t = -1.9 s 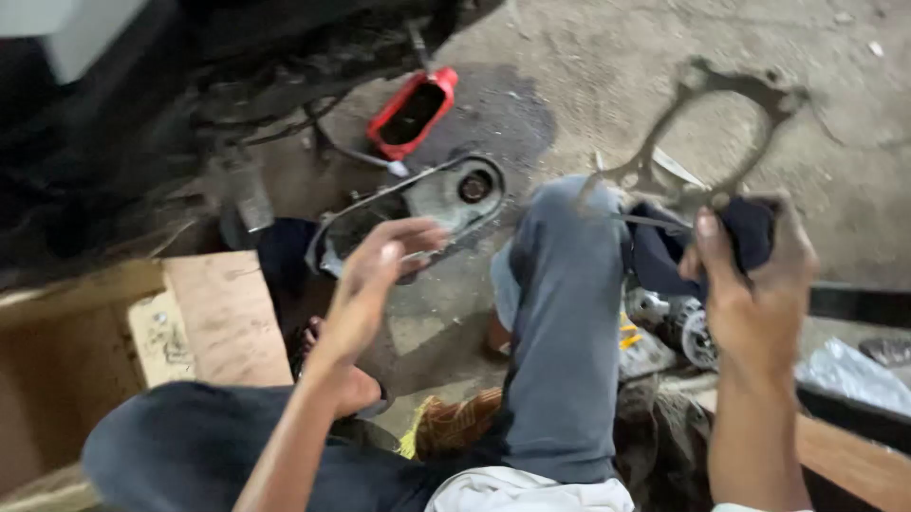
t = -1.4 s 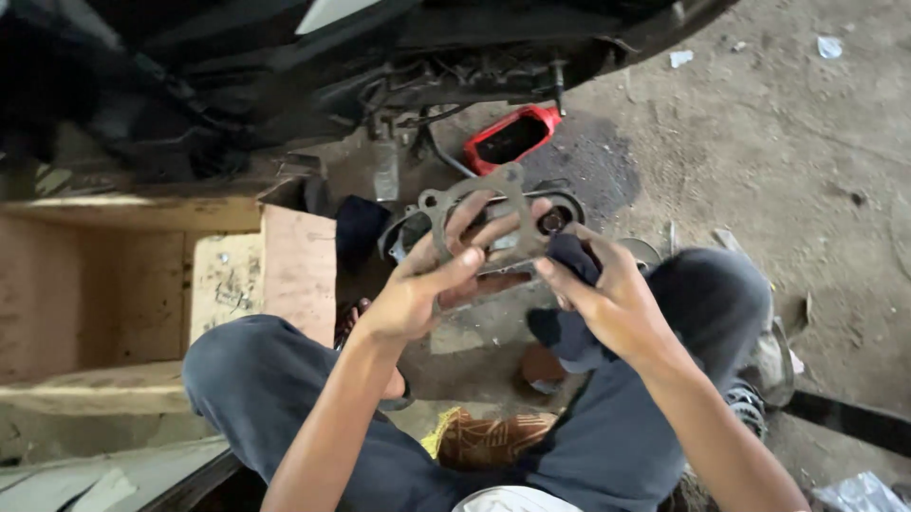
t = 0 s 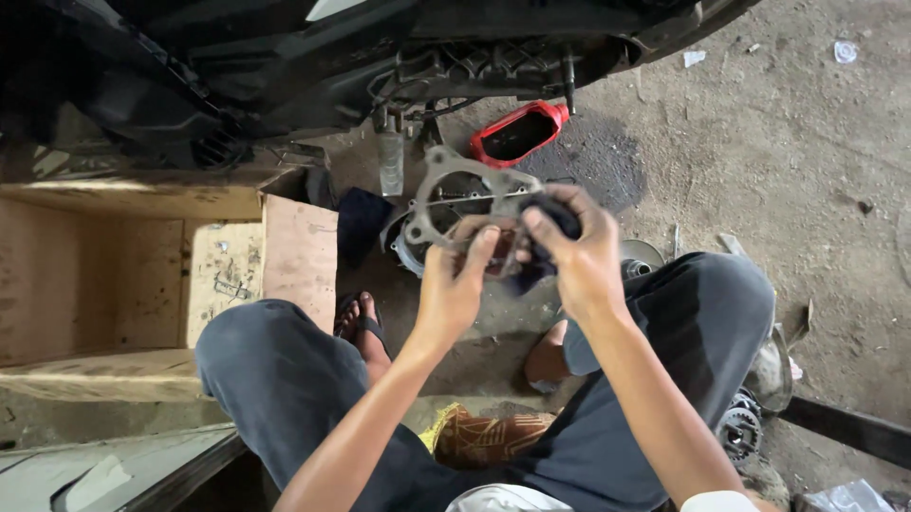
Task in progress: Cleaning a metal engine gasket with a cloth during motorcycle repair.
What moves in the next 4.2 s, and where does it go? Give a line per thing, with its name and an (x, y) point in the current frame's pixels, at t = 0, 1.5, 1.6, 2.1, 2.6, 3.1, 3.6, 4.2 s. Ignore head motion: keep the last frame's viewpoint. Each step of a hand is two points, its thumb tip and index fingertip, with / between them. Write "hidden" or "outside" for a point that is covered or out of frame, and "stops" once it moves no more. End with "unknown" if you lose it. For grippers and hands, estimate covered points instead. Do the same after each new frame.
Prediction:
metal engine gasket: (473, 210) (468, 227) (469, 231) (466, 223) (456, 217) (467, 222) (471, 223) (473, 208)
dark navy cloth: (544, 239) (530, 244) (537, 238) (540, 231) (524, 255) (545, 234) (551, 222) (549, 224)
left hand: (496, 239)/(516, 235) (505, 251)/(508, 247) (510, 251)/(515, 251) (510, 246)/(514, 242) (499, 246)/(502, 219) (512, 257)/(519, 224) (519, 259)/(531, 226) (511, 253)/(522, 220)
right hand: (527, 217)/(535, 198) (513, 225)/(514, 226) (523, 213)/(513, 226) (539, 193)/(531, 213) (514, 220)/(520, 184) (545, 199)/(538, 205) (559, 188)/(547, 213) (558, 181)/(545, 198)

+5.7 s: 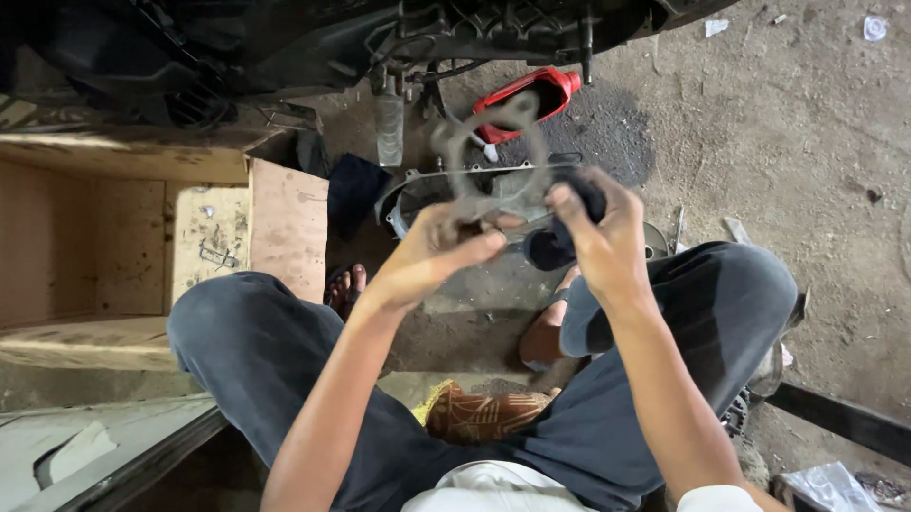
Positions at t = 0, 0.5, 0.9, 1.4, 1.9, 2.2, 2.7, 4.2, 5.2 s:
metal engine gasket: (492, 171) (467, 176) (470, 187) (474, 190) (471, 190) (481, 187) (486, 193) (469, 179) (489, 187)
dark navy cloth: (565, 220) (526, 243) (529, 242) (535, 237) (536, 242) (534, 222) (542, 235) (564, 227) (527, 237)
left hand: (502, 238)/(512, 221) (475, 197)/(505, 154) (483, 197)/(513, 168) (485, 200)/(511, 176) (486, 207)/(509, 177) (500, 205)/(520, 180) (503, 197)/(529, 196) (479, 205)/(498, 186) (495, 206)/(500, 213)
right hand: (552, 187)/(548, 197) (508, 218)/(514, 213) (506, 219)/(510, 225) (539, 187)/(535, 204) (519, 205)/(542, 202) (524, 190)/(539, 192) (521, 200)/(540, 200) (585, 177)/(580, 183) (501, 221)/(514, 228)

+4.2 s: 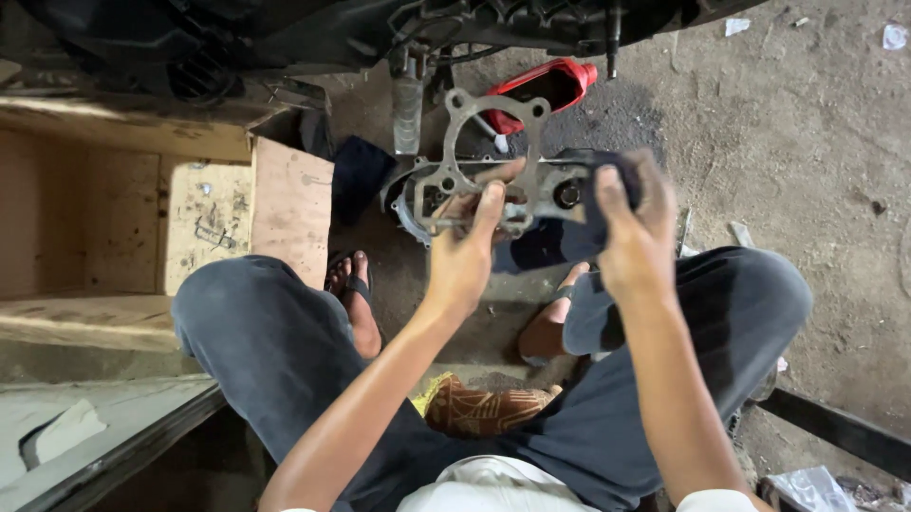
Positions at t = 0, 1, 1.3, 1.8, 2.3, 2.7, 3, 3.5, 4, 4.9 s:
metal engine gasket: (485, 165) (506, 175) (519, 180) (519, 171) (520, 168) (480, 153) (495, 157) (531, 148) (507, 175) (494, 178)
dark navy cloth: (581, 220) (542, 228) (551, 211) (560, 213) (557, 207) (568, 227) (538, 230) (556, 202) (582, 200) (538, 205)
left hand: (495, 193)/(515, 174) (511, 195)/(515, 202) (534, 203)/(536, 211) (533, 196)/(534, 198) (532, 195)/(537, 210) (490, 176)/(498, 177) (508, 182)/(511, 183) (532, 196)/(536, 179) (508, 197)/(530, 168) (498, 206)/(512, 169)
right hand: (606, 169)/(600, 175) (516, 211)/(529, 219) (531, 189)/(543, 212) (540, 189)/(543, 202) (534, 177)/(541, 203) (598, 175)/(589, 173) (527, 206)/(544, 188) (566, 147)/(558, 177) (595, 148)/(603, 135) (520, 179)/(525, 175)

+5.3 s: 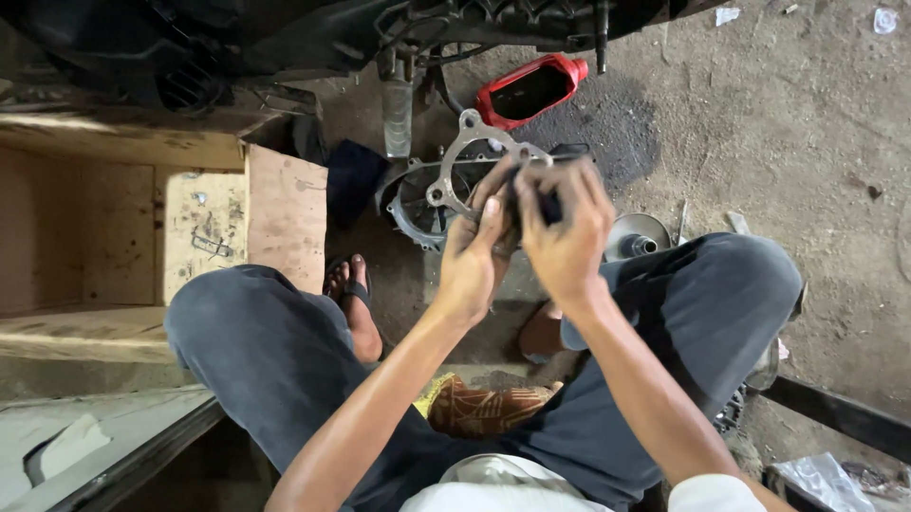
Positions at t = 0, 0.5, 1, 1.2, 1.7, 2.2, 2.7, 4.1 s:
metal engine gasket: (491, 176) (501, 174) (501, 174) (502, 175) (496, 166) (492, 162) (500, 161) (474, 159)
dark navy cloth: (538, 202) (547, 189) (549, 204) (554, 177) (538, 219) (531, 226) (546, 197) (516, 243)
left hand: (500, 202)/(512, 163) (509, 202)/(521, 163) (507, 201)/(519, 162) (509, 211)/(519, 171) (488, 193)/(512, 151) (475, 184)/(512, 147) (492, 192)/(526, 151) (483, 186)/(484, 140)
right hand: (518, 179)/(524, 187) (532, 160)/(537, 164) (523, 173)/(534, 187) (540, 150)/(548, 156) (513, 192)/(519, 194) (507, 202)/(509, 200) (528, 165)/(533, 169) (508, 217)/(514, 204)

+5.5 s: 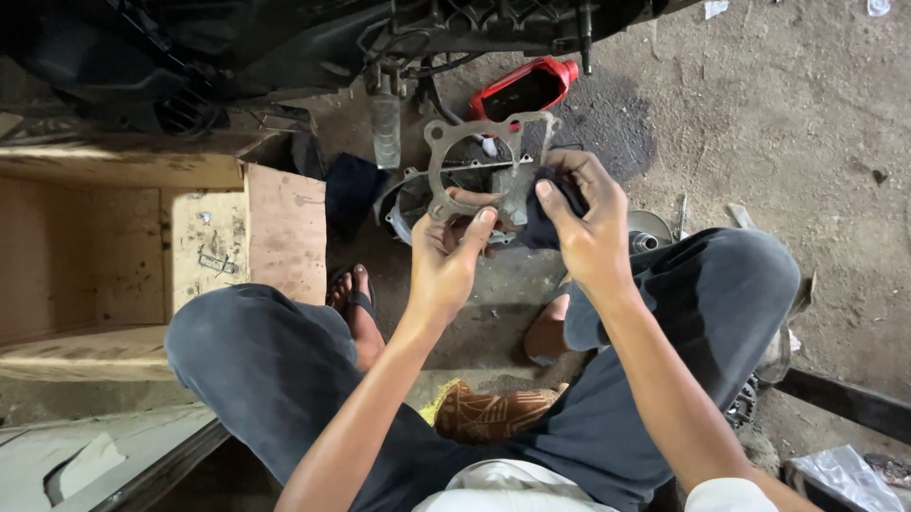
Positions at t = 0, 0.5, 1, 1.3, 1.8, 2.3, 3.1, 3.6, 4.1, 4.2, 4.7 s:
metal engine gasket: (491, 171) (494, 172) (475, 169) (471, 175) (467, 193) (470, 198) (463, 190) (473, 197) (478, 182) (492, 193) (482, 177)
dark navy cloth: (552, 209) (551, 218) (543, 216) (534, 230) (527, 230) (532, 228) (528, 230) (536, 222) (530, 223) (524, 229) (532, 224)
left hand: (491, 211)/(494, 200) (496, 217)/(500, 208) (496, 215)/(495, 207) (494, 216)/(489, 214) (498, 214)/(492, 215) (501, 226)/(495, 230) (490, 213)/(492, 221) (506, 222)/(508, 229) (479, 209)/(496, 195) (485, 212)/(499, 191) (496, 218)/(515, 196)
right hand: (535, 182)/(534, 171) (547, 172)/(543, 170) (547, 171)/(538, 200) (548, 182)/(541, 188) (527, 190)/(525, 181) (525, 193)/(519, 186) (516, 194)/(528, 172) (550, 180)/(535, 190) (513, 194)/(523, 152) (510, 198)/(516, 168) (514, 206)/(517, 186)

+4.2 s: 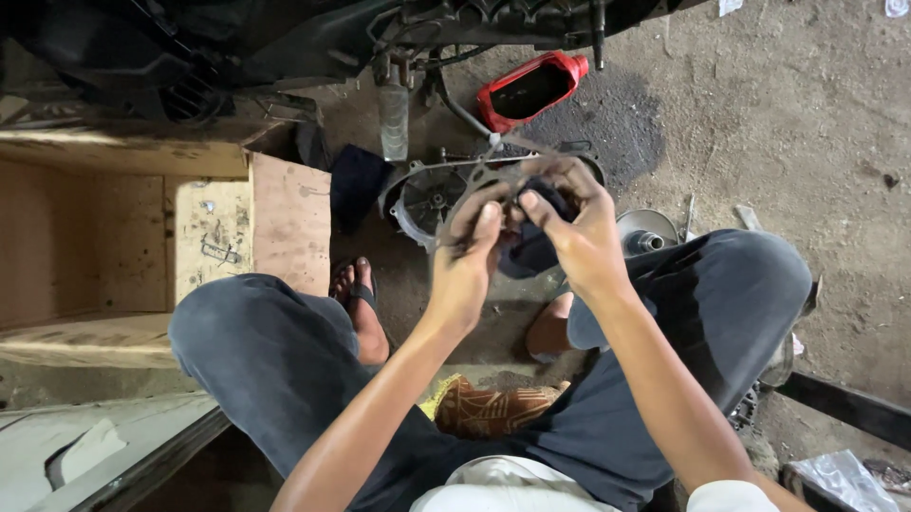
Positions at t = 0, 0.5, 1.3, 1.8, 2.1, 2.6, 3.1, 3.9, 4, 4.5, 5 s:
metal engine gasket: (501, 191) (491, 175) (481, 178) (497, 186) (516, 198) (516, 197) (519, 197) (495, 178) (494, 177) (505, 182) (527, 202)
left hand: (493, 209)/(508, 188) (504, 216)/(524, 194) (502, 214)/(523, 193) (514, 228)/(539, 224) (531, 239)/(548, 254) (537, 240)/(556, 255) (540, 246)/(556, 262) (510, 222)/(534, 205) (510, 222)/(528, 200) (523, 231)/(542, 221) (539, 266)/(546, 263)
right hand: (519, 196)/(525, 166) (523, 204)/(526, 184) (525, 196)/(536, 175) (514, 193)/(512, 193) (533, 179)/(534, 190) (523, 188)/(526, 204) (532, 182)/(536, 200) (531, 204)/(521, 182) (528, 204)/(519, 180) (516, 198)/(520, 176) (525, 192)/(544, 179)

